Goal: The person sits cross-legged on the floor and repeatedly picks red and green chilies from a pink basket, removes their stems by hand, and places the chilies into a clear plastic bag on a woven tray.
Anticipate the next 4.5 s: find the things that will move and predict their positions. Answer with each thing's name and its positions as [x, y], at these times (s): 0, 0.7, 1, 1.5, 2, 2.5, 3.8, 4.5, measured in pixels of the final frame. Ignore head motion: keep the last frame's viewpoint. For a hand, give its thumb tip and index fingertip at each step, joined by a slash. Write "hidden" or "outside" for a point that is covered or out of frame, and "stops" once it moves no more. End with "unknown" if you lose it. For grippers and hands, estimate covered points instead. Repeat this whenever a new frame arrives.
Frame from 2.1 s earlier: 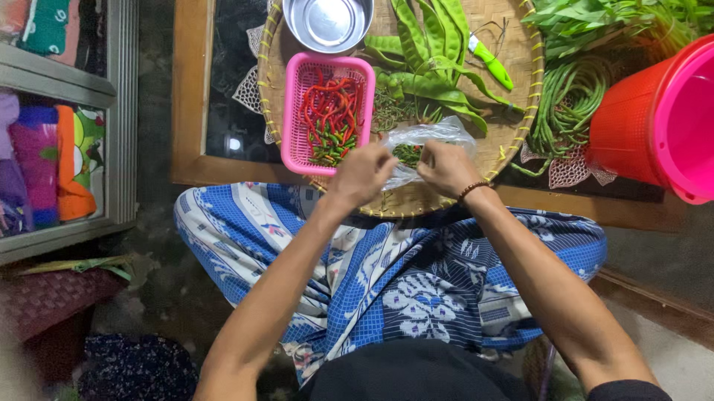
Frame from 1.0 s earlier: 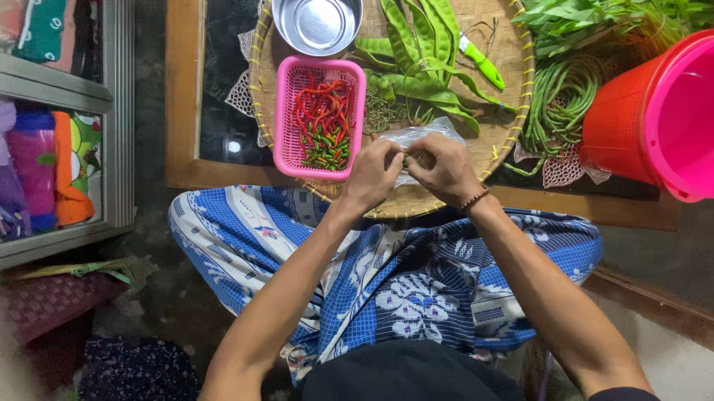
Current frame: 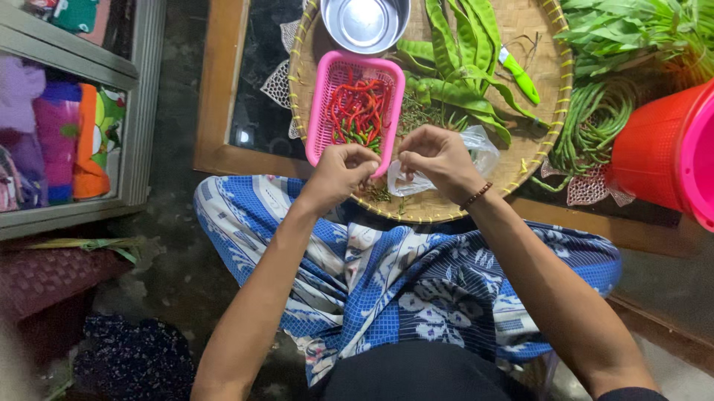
small chili: hidden hidden hidden hidden [428, 158] [402, 162] hidden hidden
left hand: [375, 165]/[379, 164] [417, 180]/[417, 176] [425, 178]/[429, 169] [438, 175]/[437, 155] [424, 157]/[422, 152] [395, 160]/[402, 163] [435, 199]/[437, 187] [434, 173]/[433, 166]
right hand: [400, 156]/[400, 150] [441, 162]/[442, 159] [449, 174]/[445, 161] [451, 174]/[456, 163] [432, 160]/[433, 152] [412, 166]/[404, 163] [452, 184]/[453, 172] [443, 177]/[447, 172]

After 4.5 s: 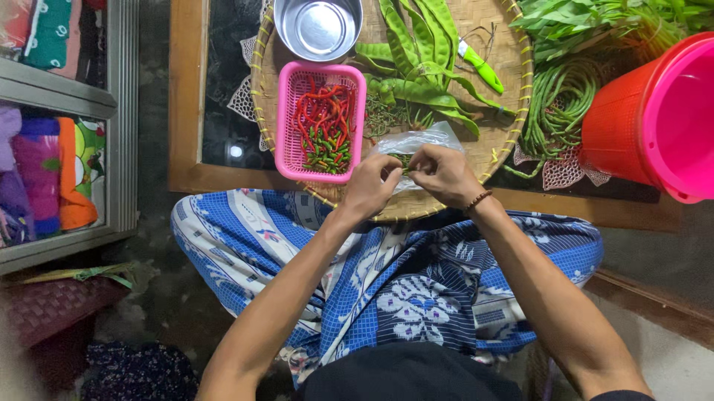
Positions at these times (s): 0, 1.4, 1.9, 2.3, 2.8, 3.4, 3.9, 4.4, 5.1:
small chili: [406, 170] [364, 170] hidden hidden hidden hidden hidden hidden hidden
small chili: hidden hidden hidden hidden hidden [397, 168] [354, 174] hidden hidden
left hand: [401, 171]/[399, 163] [346, 185]/[348, 181] [358, 198]/[362, 194] [393, 175]/[394, 168] [399, 172]/[396, 172] [392, 171]/[391, 172] [350, 178]/[354, 172] [316, 157]/[307, 126] [391, 170]/[401, 142]
right hand: [410, 175]/[414, 169] [373, 174]/[368, 170] [359, 149]/[353, 133] [408, 169]/[408, 166] [428, 175]/[431, 167] [402, 175]/[399, 167] [358, 178]/[355, 176] [380, 181]/[380, 179] [421, 164]/[417, 154]

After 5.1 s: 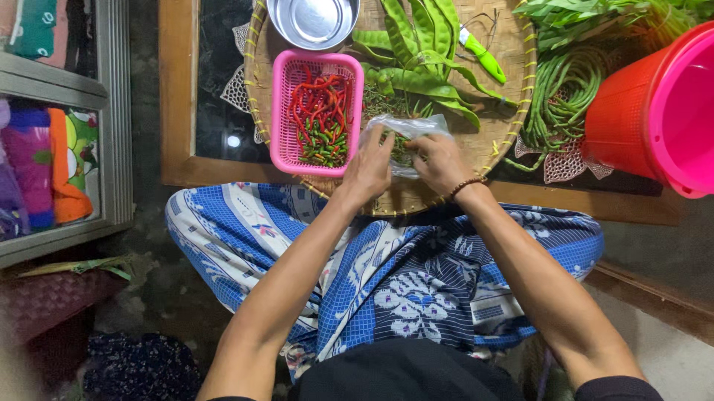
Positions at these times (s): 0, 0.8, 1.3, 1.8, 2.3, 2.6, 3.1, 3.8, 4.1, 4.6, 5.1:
clear plastic bag of chilies: [406, 139] [403, 140] [403, 140] [403, 140] [403, 140] [403, 142] [393, 144] [393, 144] [397, 145] [386, 146] [386, 146]
small chili: hidden hidden [358, 159] [324, 155] hidden hidden hidden hidden hidden hidden hidden
small chili: hidden hidden hidden hidden hidden hidden hidden hidden hidden [380, 151] [331, 172]
left hand: [383, 162]/[393, 134] [396, 155]/[395, 149] [355, 164]/[355, 152] [320, 161]/[325, 154] [345, 151]/[347, 138] [371, 173]/[376, 165] [372, 165]/[374, 157] [307, 140]/[301, 117] [354, 146]/[353, 135] [377, 152]/[377, 145] [329, 175]/[327, 169]
right hand: [413, 156]/[410, 146] [403, 157]/[409, 148] [361, 165]/[365, 157] [358, 166]/[357, 174] [386, 180]/[390, 179] [389, 163]/[385, 153] [392, 165]/[396, 154] [395, 158]/[391, 149] [402, 164]/[402, 156] [387, 158]/[385, 148] [335, 179]/[334, 171]

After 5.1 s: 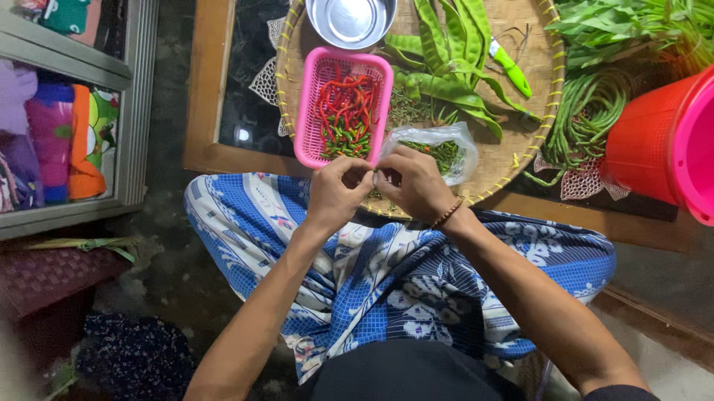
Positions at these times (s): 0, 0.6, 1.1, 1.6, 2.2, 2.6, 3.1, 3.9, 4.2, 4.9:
clear plastic bag of chilies: [433, 150] [433, 150] [433, 150] [443, 146] [429, 157] [429, 157] [429, 157] [447, 152] [436, 155] [436, 155]
small chili: [375, 170] [352, 161] hidden hidden hidden hidden hidden hidden hidden hidden
small chili: hidden hidden hidden hidden [395, 159] [375, 158] hidden hidden hidden hidden
left hand: [373, 173]/[370, 168] [349, 161]/[351, 156] [403, 164]/[406, 155] [421, 165]/[419, 155] [393, 162]/[395, 161] [345, 173]/[348, 169] [378, 199]/[378, 191] [412, 175]/[409, 167] [417, 162]/[414, 158] [350, 155]/[352, 159]
right hand: [379, 178]/[378, 170] [375, 169]/[374, 180] [430, 176]/[433, 171] [442, 165]/[448, 158] [402, 164]/[397, 158] [376, 161]/[375, 156] [412, 142]/[414, 137] [434, 172]/[438, 162] [423, 165]/[424, 155] [370, 145]/[367, 122]

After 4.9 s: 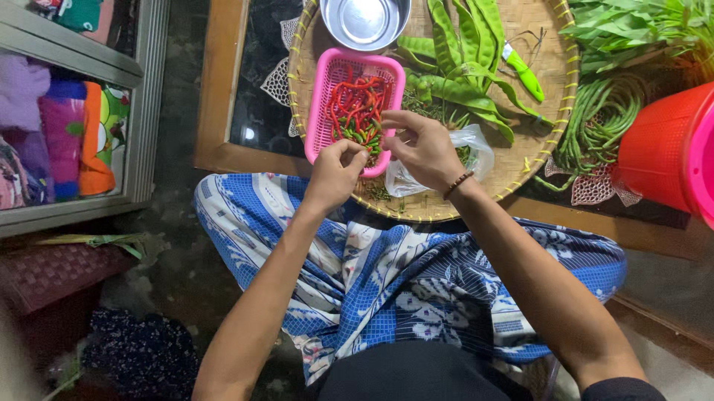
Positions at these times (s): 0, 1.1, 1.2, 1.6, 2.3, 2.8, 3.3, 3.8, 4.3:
small chili: hidden hidden hidden [425, 161] [404, 160] hidden hidden hidden hidden
left hand: [366, 150]/[368, 155] [431, 186]/[429, 179] [433, 181]/[431, 169] [420, 163]/[417, 159] [397, 164]/[404, 161] [355, 141]/[354, 106] [412, 173]/[422, 161] [415, 171]/[417, 150] [442, 158]/[442, 152]
right hand: [387, 140]/[385, 118] [453, 177]/[458, 166] [449, 178]/[457, 165] [432, 169]/[433, 160] [411, 160]/[411, 164] [410, 198]/[410, 194] [434, 162]/[431, 155] [434, 168]/[435, 158] [451, 156]/[447, 150]

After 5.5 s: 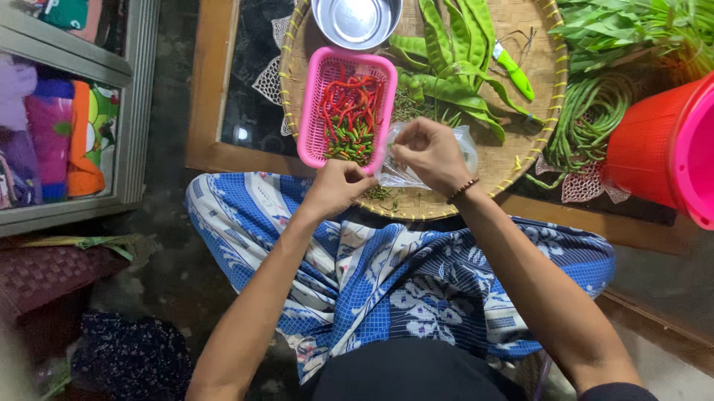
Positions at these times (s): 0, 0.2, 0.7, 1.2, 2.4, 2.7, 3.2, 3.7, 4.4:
clear plastic bag of chilies: [431, 155] [431, 155] [441, 147] [440, 146] [439, 152] [438, 154] [446, 150] stops
small chili: hidden hidden hidden hidden hidden hidden hidden [423, 155] [385, 148]
left hand: [375, 180]/[368, 181] [374, 185]/[371, 176] [417, 170]/[426, 149] [417, 177]/[408, 163] [411, 160]/[409, 163] [390, 183]/[396, 172] [421, 157]/[418, 150] [415, 160]/[414, 154] [365, 175]/[368, 171]
right hand: [391, 146]/[395, 141] [390, 143]/[384, 132] [431, 162]/[426, 145] [440, 160]/[441, 152] [441, 155]/[435, 154] [438, 161]/[439, 153] [445, 161]/[451, 155] [424, 162]/[424, 155] [390, 151]/[385, 147]

